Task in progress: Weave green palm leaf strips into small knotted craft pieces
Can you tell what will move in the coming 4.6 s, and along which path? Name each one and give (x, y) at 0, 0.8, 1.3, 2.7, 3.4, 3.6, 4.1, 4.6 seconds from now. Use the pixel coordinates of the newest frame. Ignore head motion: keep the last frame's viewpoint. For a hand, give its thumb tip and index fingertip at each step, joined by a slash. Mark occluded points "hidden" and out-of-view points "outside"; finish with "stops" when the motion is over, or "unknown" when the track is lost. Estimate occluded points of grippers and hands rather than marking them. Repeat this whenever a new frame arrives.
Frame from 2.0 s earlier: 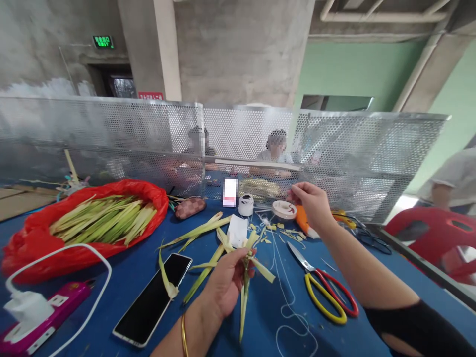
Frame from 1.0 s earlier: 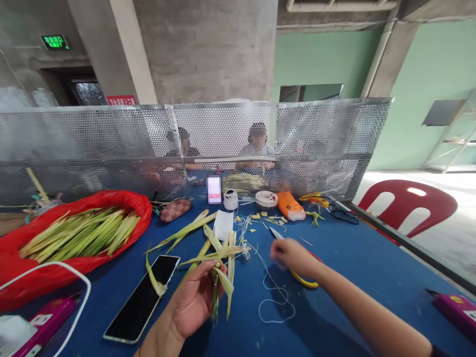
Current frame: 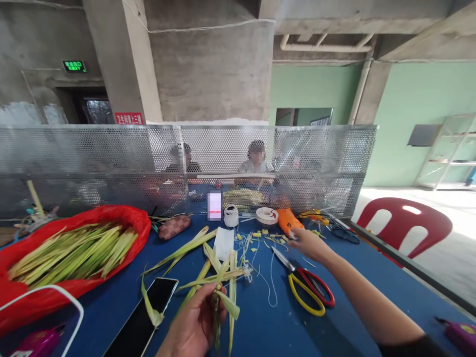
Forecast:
woven palm leaf craft piece: (219, 294) (218, 294) (220, 297) (248, 301) (252, 306) (253, 308) (255, 309) (256, 310)
scissors with red and yellow handles: (297, 276) (323, 315) (273, 299) (321, 297) stops
long white string: (271, 276) (272, 264) stops
left hand: (218, 285)/(218, 285) (217, 284)/(218, 283) (218, 285)/(220, 283) (253, 291)/(251, 299) (261, 301)/(255, 308) (262, 302)/(256, 312) (263, 304)/(258, 311) (263, 306)/(259, 310)
right hand: (290, 243)/(288, 239) (328, 312)/(317, 322) (274, 284)/(266, 306) (259, 292)/(259, 308) (264, 301)/(250, 298) (266, 301)/(255, 307) (269, 304)/(266, 314) (274, 300)/(268, 318)

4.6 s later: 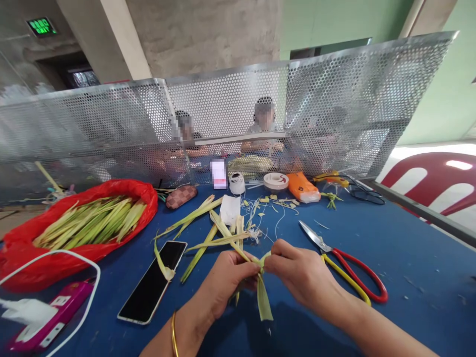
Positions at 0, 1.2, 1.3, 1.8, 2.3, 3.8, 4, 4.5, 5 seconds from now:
woven palm leaf craft piece: (259, 270) (272, 282) (268, 275) (256, 267) (270, 277) (254, 265) (257, 271) (273, 283) (250, 259)
left hand: (266, 267)/(261, 269) (268, 281)/(279, 284) (266, 272)/(270, 277) (267, 268)/(264, 267) (271, 282)/(274, 283) (264, 260)/(262, 262) (272, 270)/(268, 273) (273, 286)/(279, 285) (259, 254)/(257, 253)
right hand: (277, 261)/(272, 276) (268, 272)/(273, 281) (265, 270)/(270, 280) (275, 270)/(260, 271) (270, 259)/(275, 274) (265, 279)/(260, 294) (269, 266)/(264, 280) (266, 256)/(271, 267) (259, 264)/(266, 277)

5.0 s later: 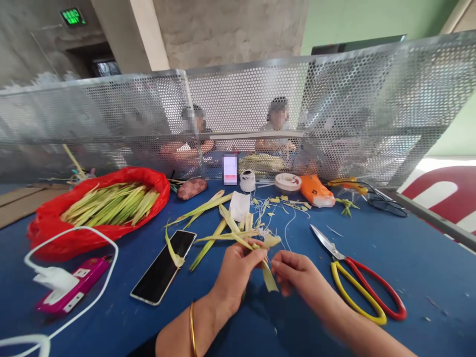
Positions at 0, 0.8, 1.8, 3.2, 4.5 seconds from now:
woven palm leaf craft piece: (260, 255) (267, 261) (265, 261) (276, 269) (275, 282)
right hand: (269, 262)/(275, 275) (281, 249)/(284, 269) (268, 265)/(264, 271) (275, 250)/(285, 264) (279, 277)/(287, 280)

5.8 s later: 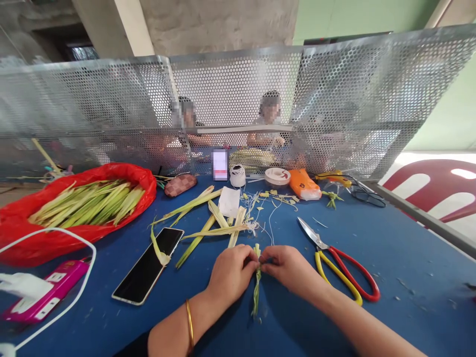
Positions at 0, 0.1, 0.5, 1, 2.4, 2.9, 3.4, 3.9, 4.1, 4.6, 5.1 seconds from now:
left hand: (254, 264)/(257, 267) (254, 260)/(256, 263) (261, 254)/(260, 259) (260, 259)/(262, 262) (264, 258)/(258, 256) (253, 260)/(260, 266) (253, 253)/(256, 257) (252, 251)/(253, 258) (256, 251)/(256, 255) (251, 250)/(255, 255) (252, 251)/(255, 255)
right hand: (267, 267)/(262, 267) (266, 267)/(262, 271) (268, 266)/(267, 267) (257, 252)/(262, 261) (265, 270)/(263, 276) (268, 258)/(258, 256) (266, 257)/(257, 254) (263, 256)/(253, 252) (264, 258)/(252, 254) (267, 250)/(265, 251) (263, 249)/(264, 256)

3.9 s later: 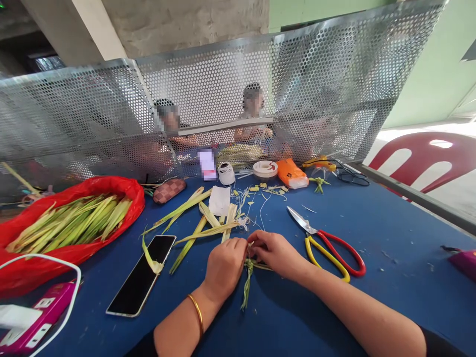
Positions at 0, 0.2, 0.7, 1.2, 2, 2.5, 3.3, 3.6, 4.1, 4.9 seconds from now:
woven palm leaf craft piece: (249, 267) (249, 263) (250, 260) (249, 260) (249, 260) (245, 255) (249, 264) (249, 264) (250, 264) (253, 270)
left hand: (244, 247)/(245, 253) (247, 246)/(248, 251) (243, 246)/(247, 250) (244, 247)/(247, 251) (243, 246)/(246, 251) (233, 246)/(235, 252) (245, 245)/(245, 252) (244, 246)/(244, 253) (247, 244)/(244, 248) (252, 254)/(253, 261)
right hand: (255, 251)/(245, 248) (256, 252)/(244, 250) (258, 244)/(256, 246) (254, 244)/(256, 250) (260, 244)/(262, 255) (256, 241)/(259, 252) (250, 244)/(257, 253) (249, 245)/(257, 255) (254, 239)/(259, 250) (250, 240)/(245, 242)

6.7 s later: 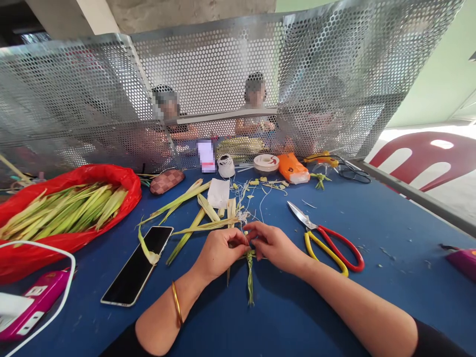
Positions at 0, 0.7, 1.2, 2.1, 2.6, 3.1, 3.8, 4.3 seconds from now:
woven palm leaf craft piece: (250, 258) (249, 258) (250, 254) (250, 251) (251, 244) (252, 248) (249, 249) (249, 243)
left hand: (248, 247)/(249, 248) (242, 238)/(244, 244) (245, 238)/(247, 241) (243, 238)/(246, 241) (242, 241)/(244, 246) (248, 238)/(249, 244) (248, 233)/(248, 233) (249, 236)/(259, 243)
right hand: (255, 242)/(244, 232) (256, 244)/(244, 237) (254, 241)/(247, 242) (256, 233)/(254, 236) (263, 223)/(264, 224) (255, 233)/(257, 237) (249, 236)/(256, 245) (261, 230)/(264, 247)

